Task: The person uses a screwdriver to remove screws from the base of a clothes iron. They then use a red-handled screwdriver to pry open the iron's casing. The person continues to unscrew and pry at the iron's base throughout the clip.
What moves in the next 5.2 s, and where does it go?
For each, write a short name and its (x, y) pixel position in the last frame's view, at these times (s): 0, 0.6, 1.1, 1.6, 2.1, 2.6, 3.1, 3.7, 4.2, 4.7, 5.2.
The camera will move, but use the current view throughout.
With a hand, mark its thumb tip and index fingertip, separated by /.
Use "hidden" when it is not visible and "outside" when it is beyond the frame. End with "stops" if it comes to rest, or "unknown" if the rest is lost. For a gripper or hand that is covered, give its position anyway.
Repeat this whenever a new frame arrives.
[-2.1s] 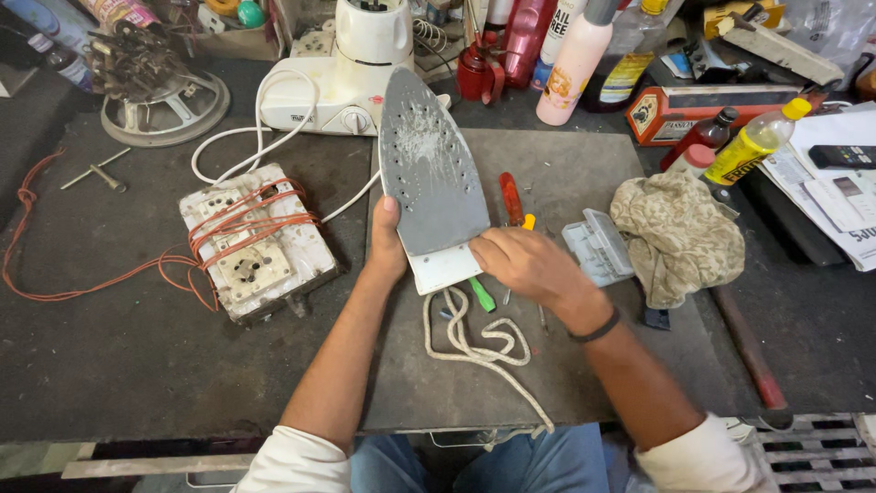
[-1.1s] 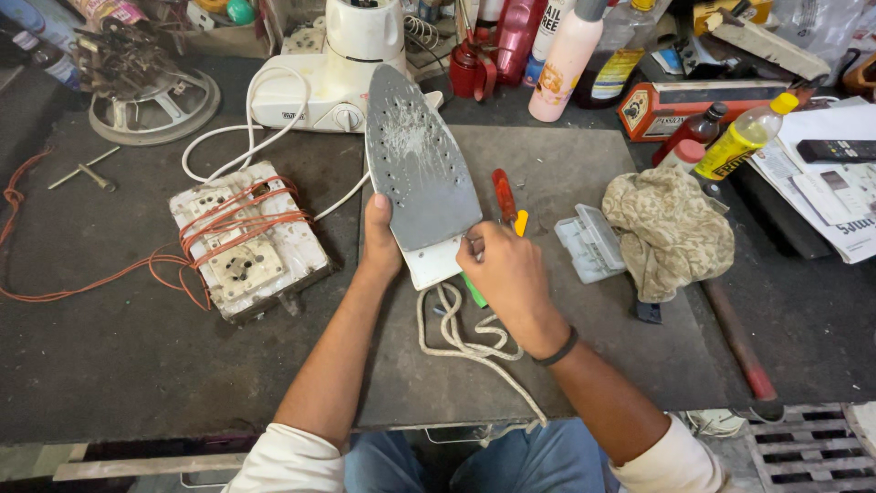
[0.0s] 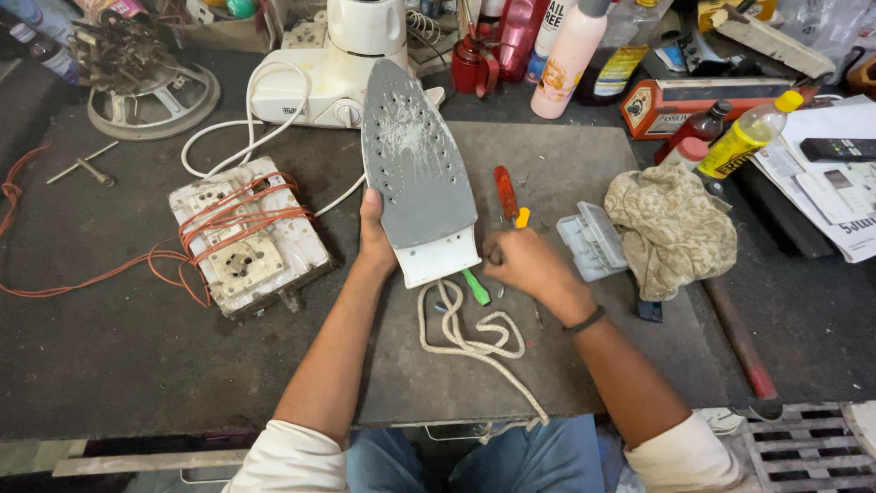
left hand: (367, 196)/(413, 178) (355, 192)/(407, 173) (349, 191)/(402, 171) (355, 191)/(408, 171) (357, 189)/(411, 172) (361, 191)/(413, 172) (364, 192)/(411, 176) stops
right hand: (485, 264)/(486, 248) (456, 278)/(475, 259) (460, 273)/(464, 259) (486, 241)/(483, 230) (488, 249)/(486, 234) (486, 245)/(486, 237) (464, 243)/(470, 232) stops

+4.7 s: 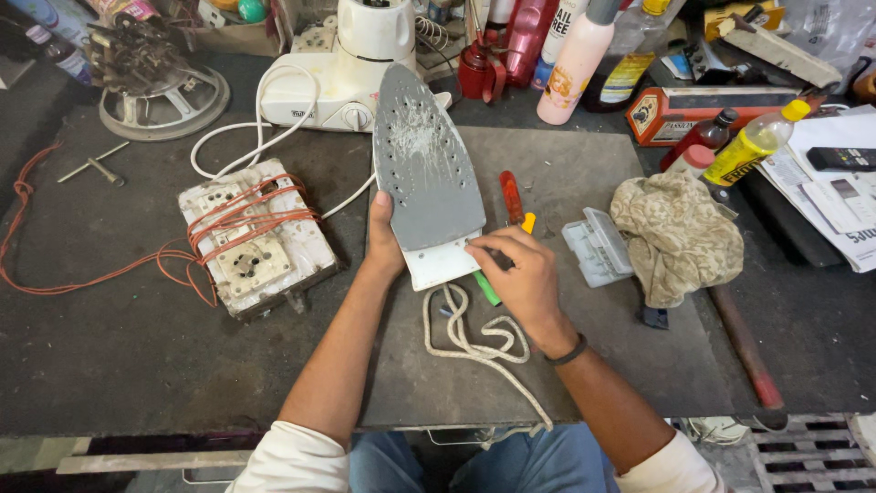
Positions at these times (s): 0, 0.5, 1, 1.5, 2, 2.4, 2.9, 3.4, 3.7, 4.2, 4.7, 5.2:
red and white clothes iron: (427, 178) (429, 178) (429, 178) (428, 177) (426, 178) (418, 177) (422, 178) (423, 179) (431, 195) (441, 205) (430, 193) (435, 175)
left hand: (376, 198)/(419, 183) (377, 199)/(420, 181) (376, 198)/(420, 183) (376, 197)/(418, 181) (376, 197)/(419, 179) (367, 194)/(415, 177) (372, 195)/(420, 177) (379, 202)/(414, 180) (399, 242)/(414, 181) (415, 219)/(419, 190) (374, 201)/(389, 178) (400, 218)/(401, 185)
right hand: (472, 250)/(476, 240) (472, 254)/(477, 242) (471, 254)/(473, 243) (472, 253)/(475, 241) (470, 260)/(470, 242) (478, 255)/(476, 240) (471, 259)/(470, 242) (471, 255)/(477, 241) (471, 257)/(497, 204) (520, 241)/(507, 200) (512, 242)/(507, 195) (499, 246)/(507, 194)

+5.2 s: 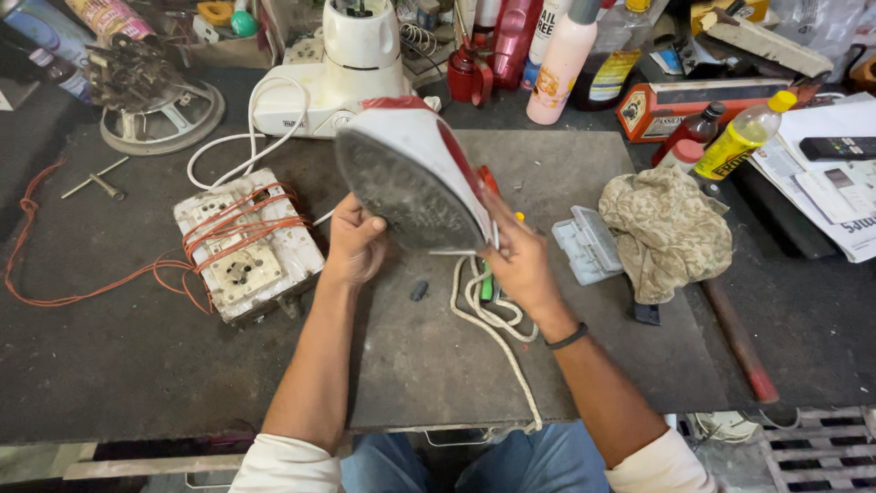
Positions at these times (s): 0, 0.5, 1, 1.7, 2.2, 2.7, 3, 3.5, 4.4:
red and white clothes iron: (415, 178) (432, 173) (421, 183) (395, 194) (389, 190) (410, 186) (417, 181) (400, 179) (408, 179)
left hand: (381, 222)/(384, 190) (393, 251)/(402, 169) (379, 241)/(408, 189) (351, 217)/(385, 202) (345, 210)/(380, 196) (367, 202)/(400, 189) (372, 206)/(400, 176) (358, 203)/(382, 168) (369, 203)/(389, 170)
right hand: (481, 246)/(486, 194) (469, 252)/(462, 241) (461, 258)/(454, 257) (508, 217)/(505, 210) (480, 234)/(482, 227) (453, 177)/(454, 174) (448, 184)/(447, 174) (461, 219)/(463, 204) (450, 249)/(452, 240)

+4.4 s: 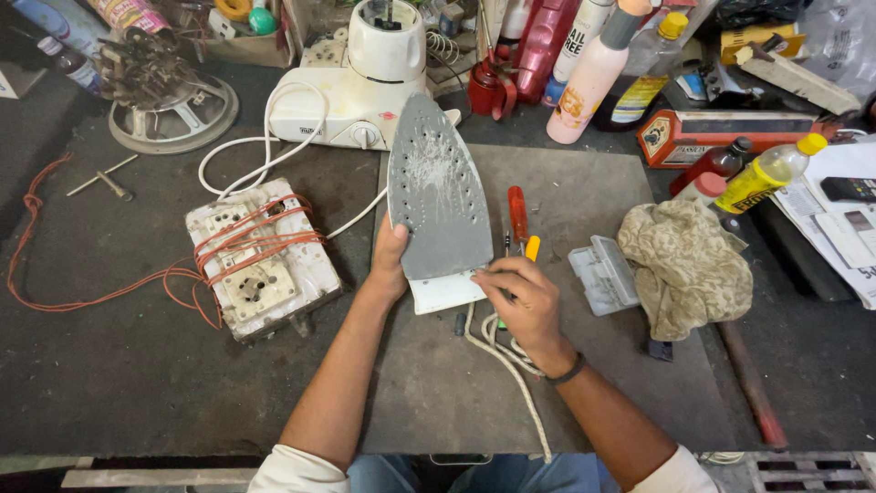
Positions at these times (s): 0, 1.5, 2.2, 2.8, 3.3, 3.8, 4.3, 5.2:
red and white clothes iron: (438, 205) (439, 205) (450, 227) (445, 224) (451, 195) (449, 197) (442, 206) (438, 202)
left hand: (399, 231)/(417, 193) (401, 230)/(416, 191) (403, 295)/(442, 218) (399, 282)/(424, 203) (410, 222)/(423, 184) (431, 236)/(416, 185) (434, 259)/(419, 187) (429, 245)/(415, 183)
right hand: (478, 281)/(482, 273) (478, 278)/(491, 270) (491, 279)/(490, 237) (501, 276)/(497, 231) (492, 269)/(499, 229) (488, 269)/(495, 228) (521, 252)/(521, 235) (527, 279)/(513, 264)

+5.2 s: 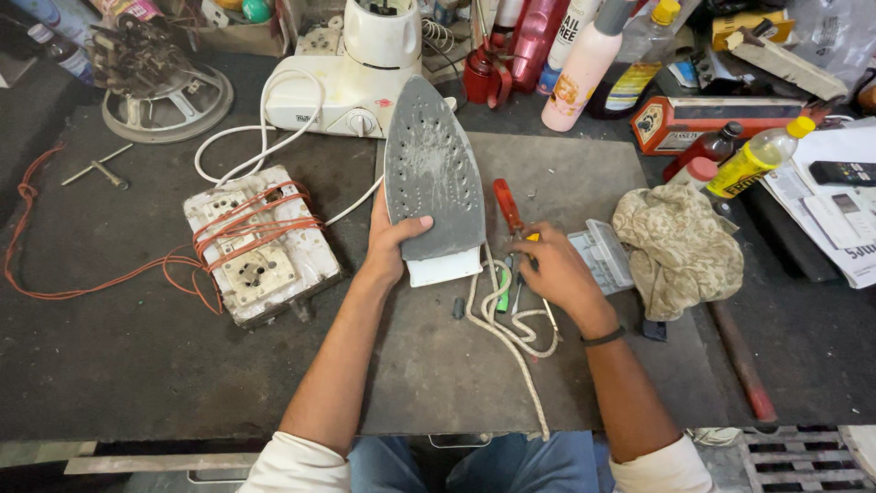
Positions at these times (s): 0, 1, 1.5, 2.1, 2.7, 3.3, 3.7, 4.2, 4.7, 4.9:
red and white clothes iron: (434, 183) (420, 176) (418, 177) (415, 178) (428, 180) stops
green-handled screwdriver: (506, 278) (505, 278) (494, 281) (567, 256) (545, 283) (537, 284) (533, 287) (528, 293) stops
yellow-handled screwdriver: (530, 242) (561, 237) (547, 249) stops
left hand: (425, 226)/(411, 165) (409, 215)/(403, 172) (408, 214)/(401, 172) (406, 213)/(398, 173) (420, 220)/(404, 168) stops
right hand: (522, 262)/(508, 246) (512, 282)/(507, 268) (514, 279)/(490, 276) (551, 262)/(572, 249) (514, 286)/(534, 279) (505, 284)/(534, 286) (501, 287)/(532, 294) (497, 293)/(521, 284) (512, 289)/(520, 284) (497, 288)/(522, 279)

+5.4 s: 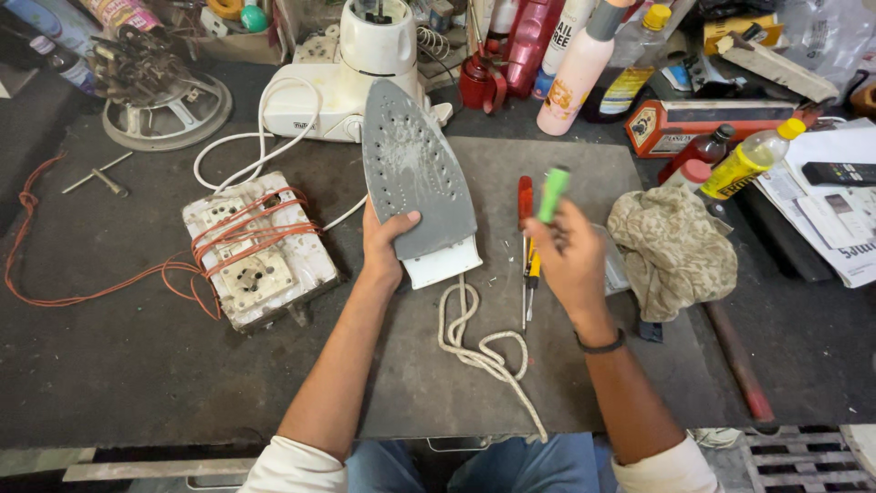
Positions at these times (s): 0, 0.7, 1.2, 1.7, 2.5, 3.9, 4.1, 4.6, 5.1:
green-handled screwdriver: (547, 211) (490, 248) stops
red-handled screwdriver: (524, 236) (524, 236) (520, 221) (505, 232) hidden (356, 307) (358, 300) (332, 308) (311, 303)
right hand: (534, 226)/(543, 203) (516, 240)/(533, 223) (512, 242)/(523, 223) (505, 235)/(513, 211) (496, 236)/(596, 183) (365, 311)/(386, 288) (368, 304)/(400, 269) (375, 301)/(390, 274) (372, 297)/(380, 275)

